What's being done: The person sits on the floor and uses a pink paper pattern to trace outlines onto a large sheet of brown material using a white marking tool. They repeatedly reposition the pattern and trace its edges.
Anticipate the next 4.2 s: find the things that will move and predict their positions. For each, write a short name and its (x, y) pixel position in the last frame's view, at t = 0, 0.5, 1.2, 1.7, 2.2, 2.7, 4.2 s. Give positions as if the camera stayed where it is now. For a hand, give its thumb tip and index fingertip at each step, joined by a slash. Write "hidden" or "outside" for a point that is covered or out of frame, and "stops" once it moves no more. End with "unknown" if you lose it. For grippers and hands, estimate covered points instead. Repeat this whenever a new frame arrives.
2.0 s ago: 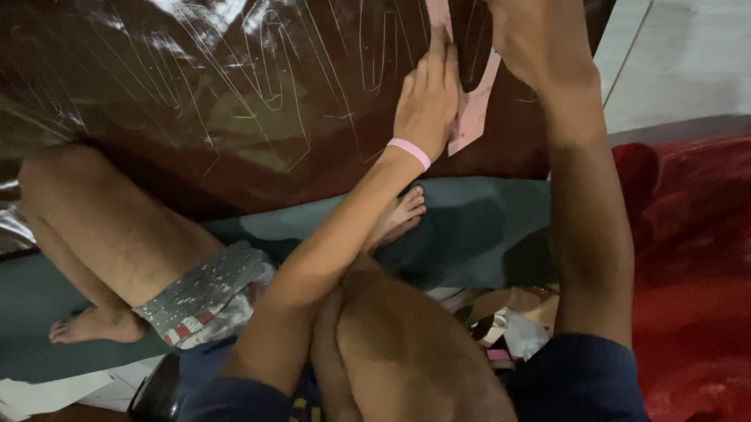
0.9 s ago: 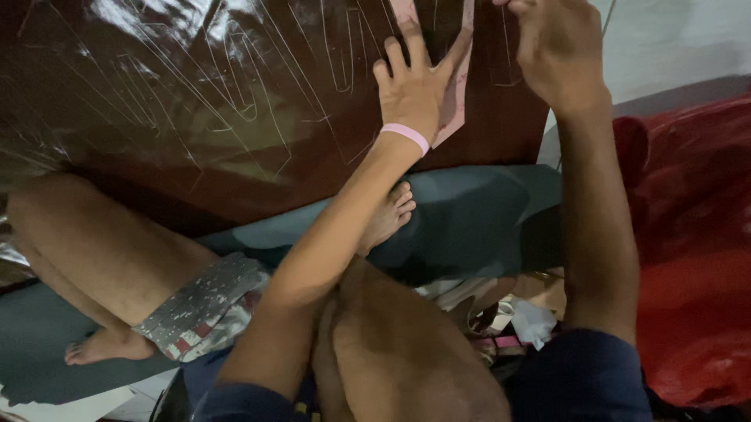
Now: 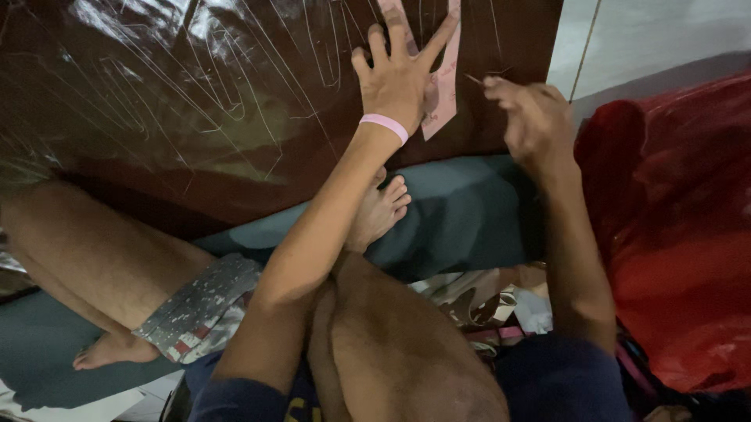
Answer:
pink Y-shaped paper pattern: (441, 87) (441, 87) (432, 85) (506, 68) (522, 50) (525, 47) (527, 54)
thin white marking tool: (475, 80) (474, 31) hidden hidden (582, 78) (582, 76) (578, 83)
left hand: (420, 87)/(454, 16) (422, 100)/(453, 17) (429, 127)/(417, 34) (489, 108)/(481, 16) (481, 50)/outside (482, 48)/outside (484, 48)/outside
right hand: (514, 98)/(492, 96) (516, 45)/(495, 43) (548, 63)/(535, 56) (496, 114)/(537, 64) (517, 103)/(550, 59) (523, 96)/(553, 55) (520, 102)/(552, 62)

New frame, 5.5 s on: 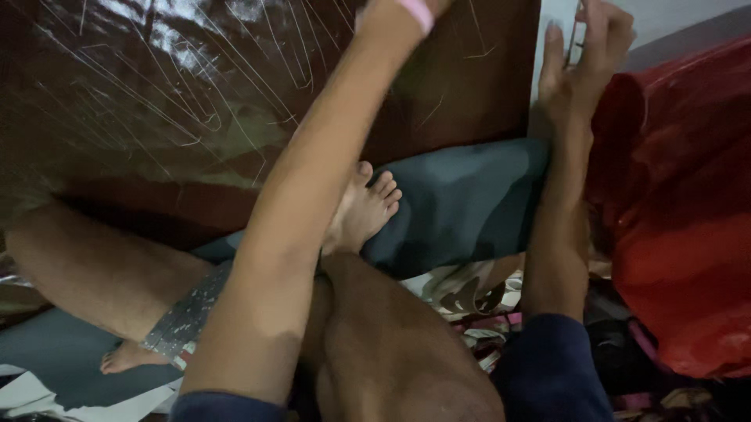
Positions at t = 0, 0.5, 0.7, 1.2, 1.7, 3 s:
pink Y-shaped paper pattern: hidden (500, 22) (490, 36) (470, 66) (450, 84) (474, 86)
right hand: (545, 39)/outside (507, 82)/(527, 55) (513, 82)/(529, 62) (488, 110)/(513, 84) (467, 110)/(499, 60) (491, 86)/(516, 23)

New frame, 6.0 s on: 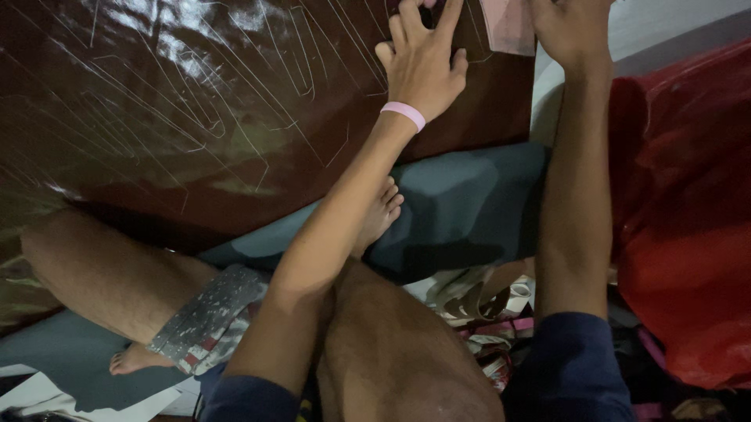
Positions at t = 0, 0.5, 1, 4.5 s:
pink Y-shaped paper pattern: (507, 16) (501, 22) (438, 40) (512, 26)
left hand: (457, 55)/outside (463, 37)/outside (397, 18)/outside (450, 20)/outside
right hand: outside/(546, 9) outside (482, 81)/(507, 41) (497, 86)/(539, 39)

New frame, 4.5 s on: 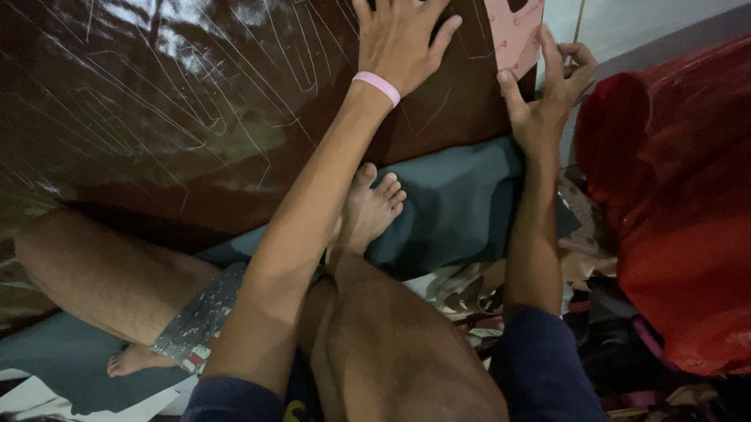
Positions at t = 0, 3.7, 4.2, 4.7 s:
pink Y-shaped paper pattern: (516, 23) (481, 22) (500, 36) (485, 39)
left hand: (455, 17)/outside (479, 10)/(446, 10) (450, 36)/outside (444, 43)/outside
right hand: (500, 83)/(543, 37) (492, 68)/(536, 22) unknown

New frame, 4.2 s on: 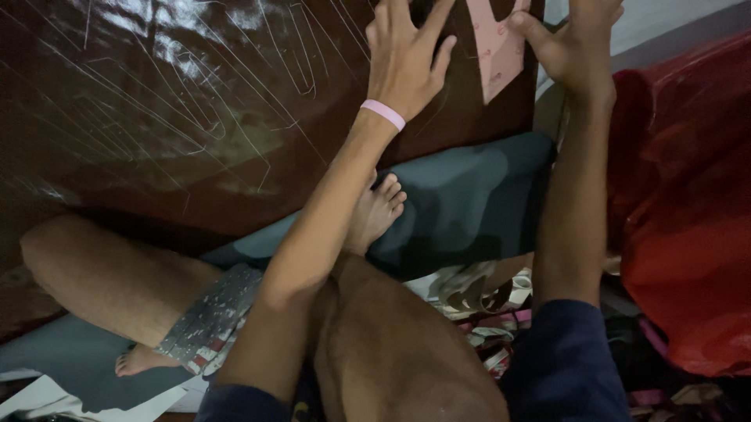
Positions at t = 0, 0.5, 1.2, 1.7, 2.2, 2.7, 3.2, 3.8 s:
pink Y-shaped paper pattern: (501, 35) (485, 39) (184, 120) (165, 68) outside (71, 297) (80, 262) (63, 242)
thin white marking tool: hidden hidden hidden hidden (294, 33) (105, 63) outside (39, 103)
left hand: (449, 35)/outside (444, 43)/outside (202, 105)/(131, 85) (193, 56)/(58, 45) outside (93, 282)/(54, 302) (96, 250)/(62, 268) (78, 231)/(45, 246)

